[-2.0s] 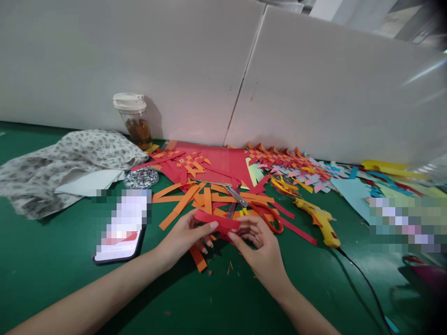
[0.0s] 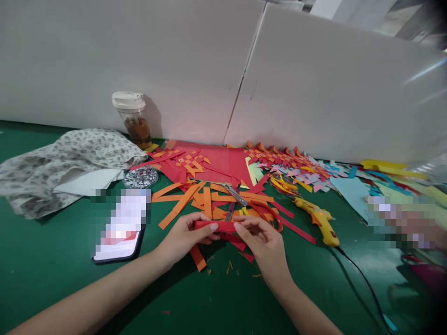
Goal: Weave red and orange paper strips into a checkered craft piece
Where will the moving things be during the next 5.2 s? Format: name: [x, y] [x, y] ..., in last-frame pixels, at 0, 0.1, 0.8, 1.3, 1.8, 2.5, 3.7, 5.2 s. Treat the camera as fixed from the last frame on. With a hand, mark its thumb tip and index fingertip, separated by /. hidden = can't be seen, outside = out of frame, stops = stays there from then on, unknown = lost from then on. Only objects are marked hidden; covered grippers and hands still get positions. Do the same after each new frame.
red paper strip: [217, 226] [217, 225] [217, 223] [217, 224] [217, 224] [217, 222] [217, 223] [228, 218]
left hand: [219, 226]/[213, 229] [218, 224]/[212, 226] [218, 226]/[211, 221] [218, 226]/[212, 222] [217, 226]/[211, 223] [217, 224]/[211, 223] [216, 225]/[210, 222] [214, 219]/[213, 220]
right hand: [238, 226]/[241, 228] [237, 228]/[241, 231] [239, 224]/[248, 223] [238, 224]/[250, 221] [239, 225]/[251, 220] [236, 229]/[250, 220] [239, 226]/[252, 220] [250, 218]/[260, 215]

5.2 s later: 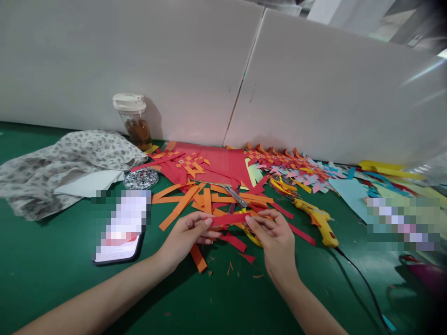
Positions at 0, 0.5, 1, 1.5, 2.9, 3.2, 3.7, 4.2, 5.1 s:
red paper strip: [228, 220] [231, 223] [222, 253] [220, 259] [223, 256] [222, 261] [219, 240] [214, 223] [210, 218]
scissors with yellow and red handles: [248, 207] [248, 207] [248, 207] [248, 207] [248, 207] [248, 207] [248, 210] [248, 211] [238, 230]
left hand: [214, 220]/[213, 222] [216, 226]/[209, 233] [223, 241]/[214, 258] [226, 245]/[221, 257] [227, 248]/[222, 252] [226, 251]/[221, 256] [221, 230]/[219, 236] [210, 217]/[210, 222] [207, 212]/[207, 216]
right hand: [250, 219]/[260, 216] [252, 218]/[262, 216] [239, 230]/[247, 223] [233, 235]/[241, 225] [238, 230]/[246, 227] [234, 234]/[241, 231] [257, 222]/[258, 210] [259, 227]/[258, 214] [218, 237]/[233, 226]

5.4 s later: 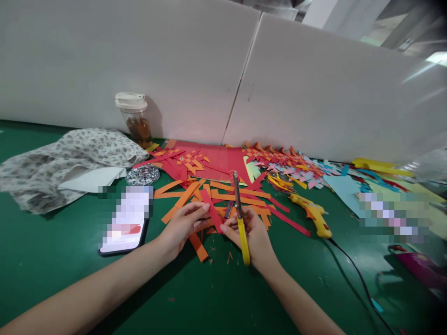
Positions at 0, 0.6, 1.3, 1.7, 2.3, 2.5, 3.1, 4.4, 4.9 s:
scissors with yellow and red handles: [240, 220] [243, 219] [244, 219] [243, 220] [238, 226] stops
right hand: [220, 227]/[236, 217] [225, 231]/[238, 219] [225, 232]/[238, 219] [225, 232]/[238, 219] [230, 236]/[239, 218] [232, 236]/[240, 219] [229, 239]/[239, 223] [231, 236]/[241, 224] [230, 234]/[242, 225]

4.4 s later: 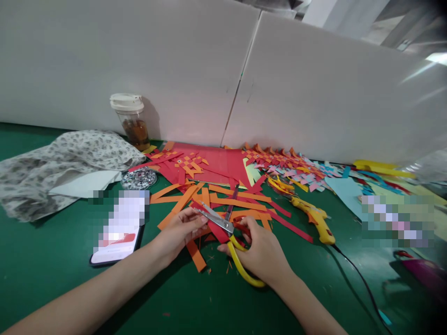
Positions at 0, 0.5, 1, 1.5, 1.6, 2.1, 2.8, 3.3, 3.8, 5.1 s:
scissors with yellow and red handles: [234, 234] [235, 232] [235, 231] [236, 232] [236, 232] [235, 233] [243, 231] [235, 233] [235, 233] [253, 224]
left hand: [209, 219]/[207, 214] [209, 217]/[208, 215] [211, 218]/[209, 216] [212, 219]/[210, 217] [212, 221]/[210, 219] [214, 225]/[213, 222] [208, 217]/[204, 219] [206, 217]/[203, 217] [205, 218]/[203, 217] [212, 221]/[204, 226]
right hand: [230, 243]/[240, 230] [228, 242]/[241, 231] [230, 240]/[241, 228] [230, 239]/[243, 229] [230, 239]/[243, 229] [229, 240]/[241, 230] [232, 238]/[243, 223] [231, 243]/[239, 224] [231, 243]/[239, 225] [230, 236]/[247, 225]

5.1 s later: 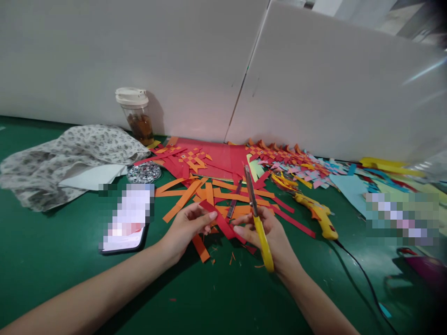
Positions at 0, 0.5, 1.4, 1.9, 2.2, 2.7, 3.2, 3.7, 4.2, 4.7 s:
red paper strip: [219, 219] [219, 216] [219, 216] [221, 215] [225, 211] [227, 215] [209, 264] [226, 231] [227, 242] [228, 242]
scissors with yellow and red handles: [257, 218] [246, 226] [251, 221] [253, 220] [251, 220] [248, 225] [250, 222] [263, 215] [267, 214] [269, 215]
left hand: [216, 214]/[209, 219] [215, 211]/[209, 214] [213, 209]/[208, 214] [230, 241]/[229, 245] [229, 239]/[226, 241] [228, 237]/[224, 233] [224, 236]/[226, 240] [228, 230]/[225, 235] [230, 243]/[228, 243] [230, 243]/[230, 242]
right hand: [234, 229]/[251, 219] [227, 233]/[247, 224] [231, 232]/[248, 220] [231, 233]/[247, 220] [229, 234]/[246, 220] [227, 243]/[244, 225] [230, 235]/[243, 223] [240, 224]/[257, 214] [244, 220]/[261, 213] [246, 220]/[263, 214]

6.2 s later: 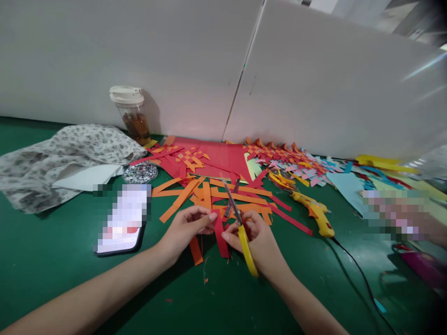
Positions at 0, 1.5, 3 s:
red paper strip: [220, 234] [214, 217] [215, 220]
left hand: [215, 216]/[214, 217] [207, 207]/[207, 209] [208, 209]/[208, 211]

